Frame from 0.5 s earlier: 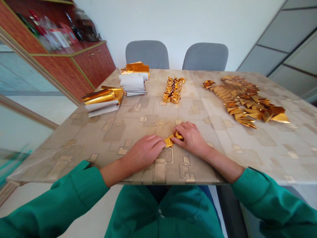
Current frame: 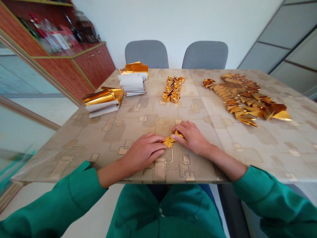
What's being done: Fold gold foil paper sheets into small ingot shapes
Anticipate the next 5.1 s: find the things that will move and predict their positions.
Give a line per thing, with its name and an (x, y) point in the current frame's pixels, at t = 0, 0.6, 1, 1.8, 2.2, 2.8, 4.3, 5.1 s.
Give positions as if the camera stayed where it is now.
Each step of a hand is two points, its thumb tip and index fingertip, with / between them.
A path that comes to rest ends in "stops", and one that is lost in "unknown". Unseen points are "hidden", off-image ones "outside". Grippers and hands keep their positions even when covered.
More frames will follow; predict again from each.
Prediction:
folded gold foil paper: (170, 141) (171, 141) (170, 139) (175, 124) (179, 123) (179, 126) (168, 115) (170, 119)
left hand: (164, 148)/(167, 148) (167, 139)/(167, 139) (170, 136)/(169, 138) (174, 125)/(173, 127) (172, 123)/(172, 127) (172, 124)/(177, 125) (170, 116)/(171, 115) (171, 123)/(172, 118)
right hand: (171, 137)/(174, 133) (175, 134)/(176, 136) (172, 133)/(174, 135) (179, 123)/(181, 125) (190, 115)/(189, 119) (184, 122)/(186, 125) (180, 125)/(175, 124) (179, 127)/(177, 127)

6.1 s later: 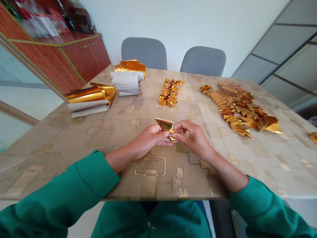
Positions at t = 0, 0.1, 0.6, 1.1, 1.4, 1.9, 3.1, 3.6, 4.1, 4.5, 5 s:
left hand: (173, 133)/(176, 134) (173, 133)/(176, 134) (172, 130)/(174, 128) (172, 130)/(174, 128) (172, 128)/(175, 126) (169, 127)/(168, 124) (171, 128)/(170, 126) (171, 128)/(172, 124) (170, 128)/(169, 127) (172, 131)/(170, 129) (170, 129)/(168, 127)
right hand: (170, 134)/(173, 136) (170, 133)/(174, 136) (177, 126)/(179, 129) (174, 130)/(177, 133) (172, 133)/(175, 129) (177, 132)/(178, 128) (174, 128)/(177, 133) (173, 131)/(178, 136) (172, 133)/(176, 134) (170, 133)/(177, 137) (171, 133)/(176, 135)

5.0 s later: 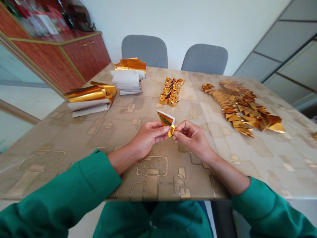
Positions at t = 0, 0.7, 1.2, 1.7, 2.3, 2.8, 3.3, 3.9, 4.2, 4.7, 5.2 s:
folded gold foil paper: (168, 123) (169, 125) (167, 122) (167, 122) (166, 122) (167, 123) (168, 122) (168, 123) (171, 125) (168, 126) (169, 132)
left hand: (172, 129)/(170, 127) (173, 131)/(171, 130) (171, 128)/(168, 126) (170, 127)/(166, 125) (170, 127)/(167, 124) (172, 129)/(168, 125) (171, 128)/(163, 127) (170, 126)/(168, 124) (173, 133)/(173, 128) (168, 123)/(165, 122) (166, 126)/(165, 126)
right hand: (173, 133)/(178, 134) (171, 133)/(174, 137) (172, 132)/(175, 139) (173, 129)/(178, 137) (176, 126)/(176, 137) (172, 131)/(177, 138) (174, 129)/(177, 138) (174, 132)/(176, 128) (176, 130)/(175, 131) (185, 124)/(179, 117) (172, 138)/(167, 134)

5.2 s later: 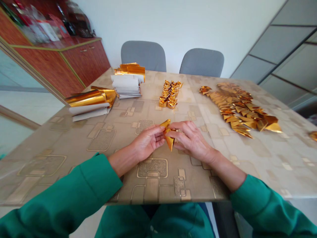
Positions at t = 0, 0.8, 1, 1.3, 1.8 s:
folded gold foil paper: (168, 134) (169, 131) (170, 130) stops
left hand: (166, 129)/(165, 128) (171, 133)/(164, 132) (172, 132)/(166, 133) stops
right hand: (172, 140)/(167, 136) (172, 143)/(169, 142) (172, 135)/(175, 133) (175, 130)/(176, 131) (175, 131)/(176, 134)

